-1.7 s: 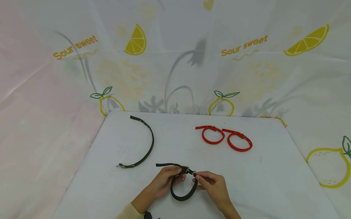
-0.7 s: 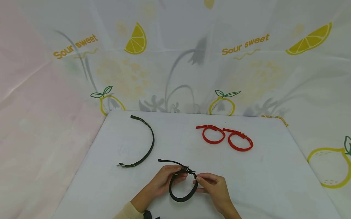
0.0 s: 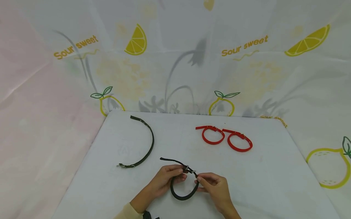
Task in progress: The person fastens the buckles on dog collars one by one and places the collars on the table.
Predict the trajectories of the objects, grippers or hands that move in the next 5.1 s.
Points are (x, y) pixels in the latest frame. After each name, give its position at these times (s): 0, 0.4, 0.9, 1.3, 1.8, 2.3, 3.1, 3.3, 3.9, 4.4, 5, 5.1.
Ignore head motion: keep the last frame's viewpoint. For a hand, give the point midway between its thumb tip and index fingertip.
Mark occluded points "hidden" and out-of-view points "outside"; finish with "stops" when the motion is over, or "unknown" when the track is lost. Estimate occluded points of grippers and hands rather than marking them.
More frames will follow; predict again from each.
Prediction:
black dog collar: (184, 184) (189, 181) (188, 181) (184, 181) (186, 182) (186, 182) (184, 183) (183, 184) (184, 184) (189, 185) (183, 175) (183, 174)
left hand: (180, 170) (178, 172) (177, 170) (178, 168) (183, 170) (184, 169) (183, 168) (183, 168) (184, 170) (186, 171) (176, 162) (175, 161)
right hand: (196, 178) (202, 177) (200, 177) (197, 171) (190, 162) (190, 165) (192, 170) (192, 171) (193, 172) (191, 172) (193, 173) (194, 174)

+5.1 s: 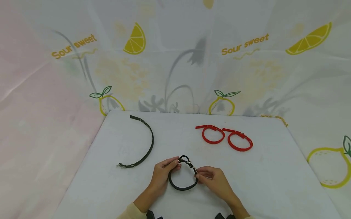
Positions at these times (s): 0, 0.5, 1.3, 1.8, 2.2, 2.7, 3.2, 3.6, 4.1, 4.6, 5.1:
black dog collar: (183, 175) (188, 175) (194, 180) (196, 184) (221, 165) (264, 147) stops
dark green dog collar: (152, 146) (152, 146) (152, 146) (152, 146) (152, 146) (152, 146) (152, 146) (152, 146) (152, 146) (160, 142) (164, 158)
left hand: (175, 161) (175, 163) (175, 171) (174, 174) (162, 171) (157, 174) (154, 176) (136, 179) (118, 169) (131, 146) (143, 147)
right hand: (193, 174) (198, 171) (203, 172) (204, 174) (232, 161) (274, 147) (279, 147) (276, 147) (270, 145) (251, 150) (212, 166)

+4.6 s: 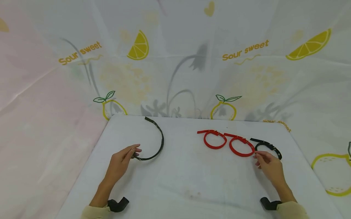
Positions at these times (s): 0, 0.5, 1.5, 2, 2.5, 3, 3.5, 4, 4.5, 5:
dark green dog collar: (162, 146) (165, 162) (186, 179) (192, 184) (193, 171) (192, 194) (191, 189) (194, 191) stops
left hand: (133, 150) (145, 150) (147, 159) (149, 157) (143, 154) (158, 163) (180, 179) (187, 186) (188, 183) (186, 182)
right hand: (253, 154) (214, 170) (217, 155) (228, 157) (237, 157) (217, 171) (194, 185) (192, 186) (194, 184) (194, 185)

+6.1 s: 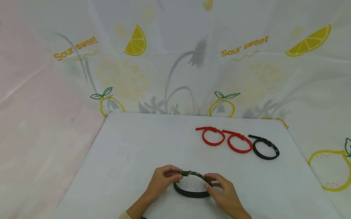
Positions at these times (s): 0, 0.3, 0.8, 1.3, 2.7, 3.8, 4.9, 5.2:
right hand: (201, 181) (203, 183) (200, 181) (205, 187) (194, 176) (195, 176) (198, 175) (200, 174)

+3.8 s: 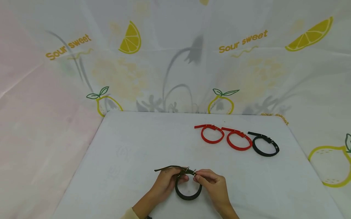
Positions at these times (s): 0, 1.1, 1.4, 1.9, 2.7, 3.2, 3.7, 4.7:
left hand: (181, 170) (180, 170) (180, 171) (176, 171) (175, 169) (175, 167) (177, 167) (181, 168)
right hand: (194, 176) (196, 174) (198, 174) (200, 175) (200, 176) (198, 178) (195, 176) (188, 164)

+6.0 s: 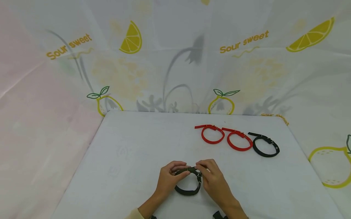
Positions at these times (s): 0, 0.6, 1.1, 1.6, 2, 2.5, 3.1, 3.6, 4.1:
dark green dog collar: (188, 181) (187, 181) (184, 180) (187, 178) (193, 179) (190, 183) (193, 184) (206, 163) hidden
left hand: (185, 169) (185, 167) (181, 166) (175, 164) (171, 169) (172, 173) (168, 173) (166, 172) unknown
right hand: (195, 170) (194, 170) (192, 170) (196, 176) (201, 172) (198, 173) (200, 174) (215, 161) unknown

